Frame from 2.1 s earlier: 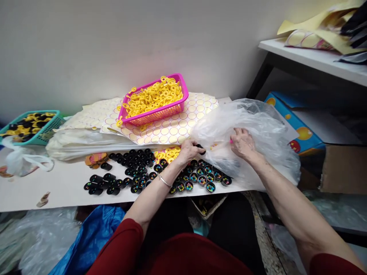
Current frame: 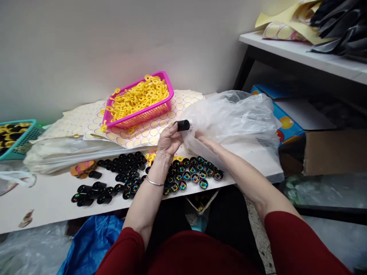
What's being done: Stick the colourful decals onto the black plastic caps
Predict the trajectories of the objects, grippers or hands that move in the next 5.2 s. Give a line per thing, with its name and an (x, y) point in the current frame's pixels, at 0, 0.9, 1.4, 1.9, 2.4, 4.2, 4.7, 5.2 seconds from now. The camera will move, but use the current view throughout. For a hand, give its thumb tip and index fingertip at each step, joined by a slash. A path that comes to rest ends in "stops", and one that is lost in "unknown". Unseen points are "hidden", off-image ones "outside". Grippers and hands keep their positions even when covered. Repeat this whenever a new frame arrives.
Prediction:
translucent plastic bag: (232, 128) (228, 131) (224, 131) (220, 130) (219, 136) (219, 136) (219, 136) (221, 130)
small pink scoop cup: hidden (195, 141) (193, 143) (196, 144) (200, 145) hidden (203, 141) (198, 145)
black plastic cap: (183, 125) (167, 142) (166, 143) (166, 140) (182, 152) (63, 186) hidden hidden
left hand: (180, 121)/(179, 122) (169, 141)/(164, 139) (167, 143)/(163, 140) (167, 139)/(162, 137) (188, 157)/(186, 151) (79, 184)/(74, 182) unknown
right hand: (185, 141)/(187, 142) (191, 146)/(191, 145) (188, 146)/(189, 145) (178, 144)/(181, 143) (197, 150)/(197, 141) unknown

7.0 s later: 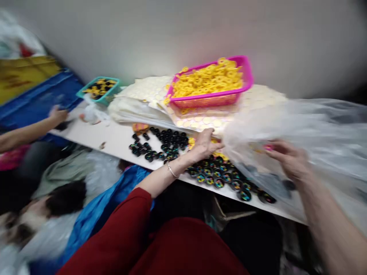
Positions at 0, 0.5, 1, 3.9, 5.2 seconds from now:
small pink scoop cup: (269, 148) (268, 151) (267, 155) (214, 183) (244, 193)
black plastic cap: hidden hidden (144, 134) (165, 153) hidden
left hand: (224, 145)/(217, 134) (137, 138)/(140, 135) (148, 137)/(145, 135) (166, 158)/(166, 148) (144, 133)/(145, 130)

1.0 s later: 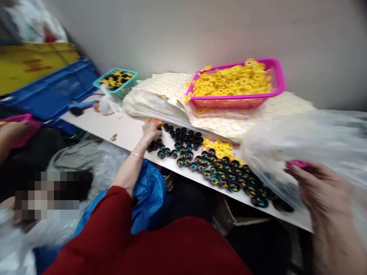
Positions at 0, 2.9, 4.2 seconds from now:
small pink scoop cup: (297, 166) (239, 188) (267, 203)
black plastic cap: (159, 130) (184, 152) hidden
left hand: (162, 134)/(160, 131) (185, 156)/(185, 147) (158, 128)/(159, 126)
right hand: (288, 165)/(298, 164) (237, 191)/(240, 185) (263, 202)/(266, 200)

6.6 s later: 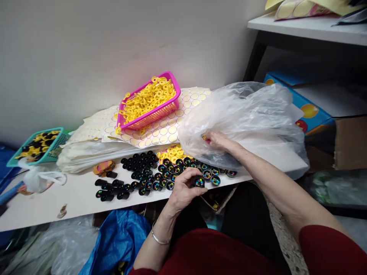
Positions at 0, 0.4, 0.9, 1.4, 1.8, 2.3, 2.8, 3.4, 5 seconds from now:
small pink scoop cup: (208, 140) (210, 138) (215, 136) (223, 157) (223, 157) (218, 152) (193, 186) (191, 195) hidden
black plastic cap: (198, 183) (196, 180) (202, 163) (215, 159) (216, 162) (206, 166) (173, 197) (174, 197) hidden
left hand: (209, 190)/(203, 176) (207, 188)/(200, 174) (212, 171)/(207, 157) (223, 166)/(221, 155) (224, 169)/(221, 159) (218, 175)/(212, 162) (181, 204)/(179, 190) (186, 202)/(179, 190) (104, 174)/(103, 173)

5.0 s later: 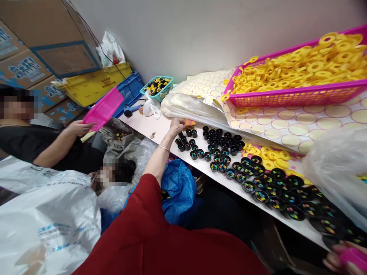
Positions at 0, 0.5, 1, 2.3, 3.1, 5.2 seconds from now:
translucent plastic bag: (341, 168) (341, 168) (341, 168) outside hidden outside
small pink scoop cup: hidden hidden (348, 240) (365, 173) outside hidden
black plastic cap: hidden hidden hidden (321, 179) outside (341, 196)
left hand: (187, 126)/(186, 125) (186, 134)/(188, 130) unknown

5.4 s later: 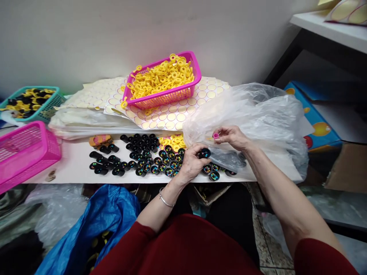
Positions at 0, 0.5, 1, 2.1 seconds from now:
left hand: (212, 160)/(210, 150) (211, 164)/(211, 153) (209, 162)/(207, 153) (206, 156)/(202, 147)

